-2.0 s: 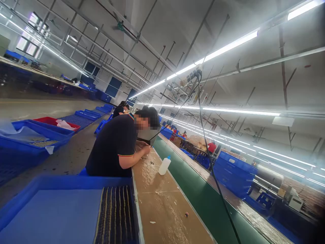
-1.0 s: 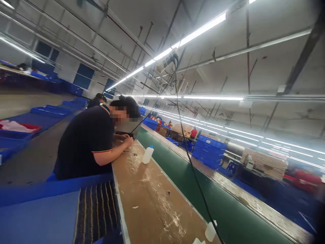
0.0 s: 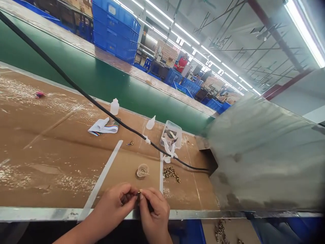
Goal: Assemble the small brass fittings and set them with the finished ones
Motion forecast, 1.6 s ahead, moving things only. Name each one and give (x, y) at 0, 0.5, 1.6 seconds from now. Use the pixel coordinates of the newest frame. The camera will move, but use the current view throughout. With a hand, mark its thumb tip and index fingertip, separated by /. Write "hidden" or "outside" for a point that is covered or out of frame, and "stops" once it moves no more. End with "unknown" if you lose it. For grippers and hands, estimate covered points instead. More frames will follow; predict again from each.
left hand: (137, 196)/(137, 201) (142, 191)/(139, 197) (145, 193)/(137, 206)
right hand: (143, 196)/(136, 195) (143, 195)/(141, 187) (143, 189)/(139, 190)

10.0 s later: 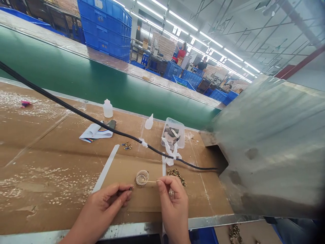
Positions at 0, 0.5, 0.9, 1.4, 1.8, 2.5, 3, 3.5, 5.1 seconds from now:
thin wooden applicator stick: (150, 182) (139, 189) (135, 193) (136, 194) (146, 178) (136, 192) (135, 191) (136, 192) (144, 179)
left hand: (129, 195)/(132, 189) (130, 194)/(133, 190) (128, 195)/(132, 190) (129, 196)/(133, 193) (129, 197)/(133, 193) (127, 194)/(125, 193) (128, 196)/(126, 193) (129, 195)/(130, 192) unknown
right hand: (160, 181)/(156, 186) (150, 190)/(147, 193) (143, 197)/(140, 199) (146, 193)/(142, 200) (152, 178)/(149, 180) (150, 191)/(145, 200) (148, 191)/(143, 199) (149, 194)/(143, 197) (184, 182)/(181, 182)

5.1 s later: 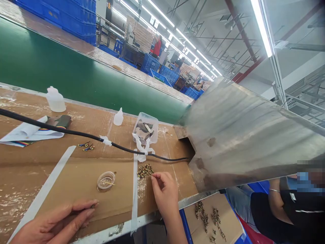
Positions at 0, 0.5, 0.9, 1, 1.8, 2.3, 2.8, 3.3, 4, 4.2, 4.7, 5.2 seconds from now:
small blue stem piece: hidden hidden hidden (94, 207) (95, 211) (95, 214) (95, 213) (95, 213) (94, 214) (95, 216) (96, 220) (98, 221)
small brass fitting: hidden hidden hidden hidden (137, 186) (99, 213) (98, 211) (98, 212) (98, 213) (98, 214) (100, 218) (101, 218)
right hand: (156, 177)/(152, 178) (146, 183)/(140, 181) (144, 181)/(137, 177) (143, 183)/(136, 181) (140, 188)/(136, 189) (101, 212)/(102, 214) (99, 212)/(99, 215) (98, 214)/(99, 217) (105, 214)/(97, 220) (105, 214)/(98, 221) (105, 217)/(95, 226) (106, 217)/(98, 225)

